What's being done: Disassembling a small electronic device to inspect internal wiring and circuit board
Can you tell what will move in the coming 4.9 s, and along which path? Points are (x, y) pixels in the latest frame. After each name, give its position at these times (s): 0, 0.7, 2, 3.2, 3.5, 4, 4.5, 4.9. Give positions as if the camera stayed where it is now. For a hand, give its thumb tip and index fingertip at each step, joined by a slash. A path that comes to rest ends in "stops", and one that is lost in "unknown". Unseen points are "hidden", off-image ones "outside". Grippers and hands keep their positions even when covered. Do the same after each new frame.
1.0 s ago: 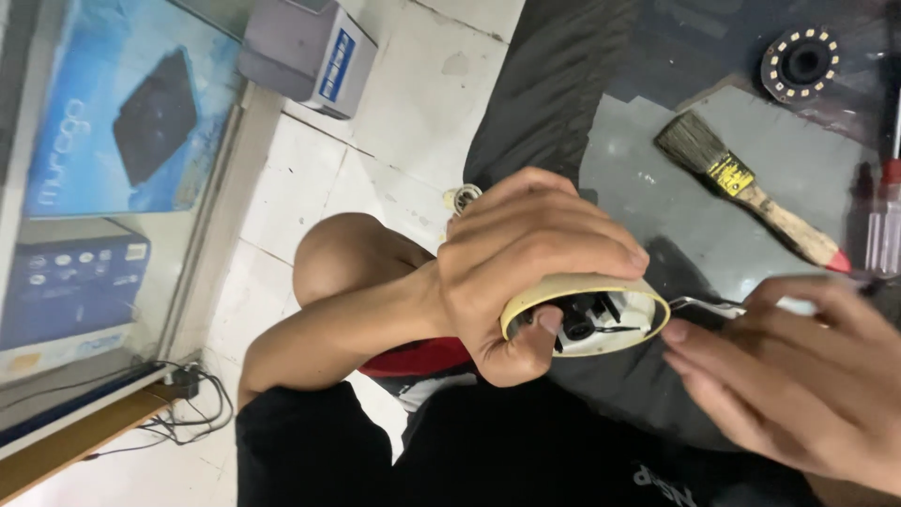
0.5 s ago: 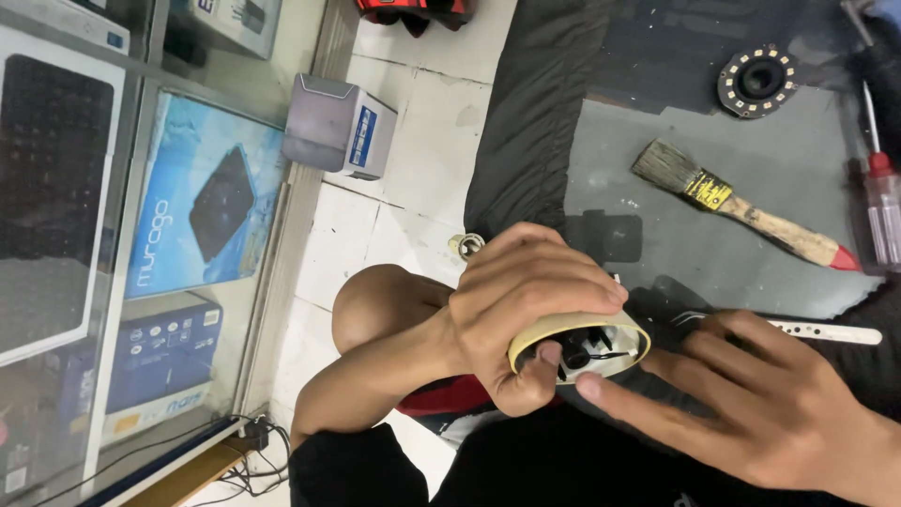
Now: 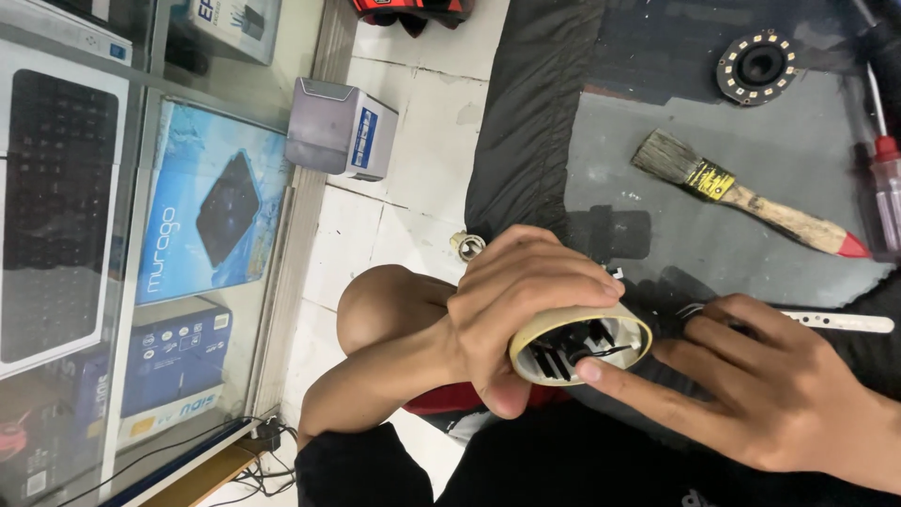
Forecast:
cream cylindrical camera housing: (580, 342) (578, 333) (617, 315) (625, 322) (613, 323) (608, 339) (606, 354) (603, 357)
left hand: (511, 410)/(602, 294) (512, 396)/(603, 280) (566, 441)/(645, 275) (571, 455)/(649, 290) (548, 450)/(638, 286) (539, 474)/(635, 303) (528, 487)/(629, 330) (588, 407)/(626, 326)
right hand: (657, 407)/(591, 364) (655, 369)/(597, 352) (607, 363)/(615, 330) (605, 340)/(618, 338) (613, 355)/(619, 339) (641, 348)/(623, 342) (667, 374)/(622, 358) (659, 392)/(624, 361)

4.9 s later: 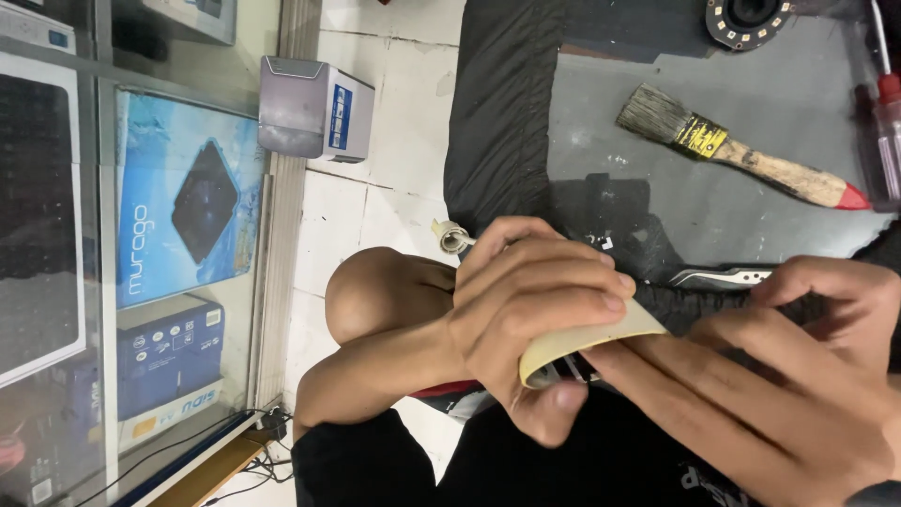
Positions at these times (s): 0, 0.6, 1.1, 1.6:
cream cylindrical camera housing: (586, 338) (567, 349) (576, 343) (585, 349)
left hand: (569, 396)/(609, 302) (571, 382)/(578, 300) (572, 370)/(590, 299) (583, 384)/(599, 311)
right hand: (648, 371)/(610, 339) (647, 380)/(664, 346) (640, 380)/(605, 345) (615, 412)/(612, 345)

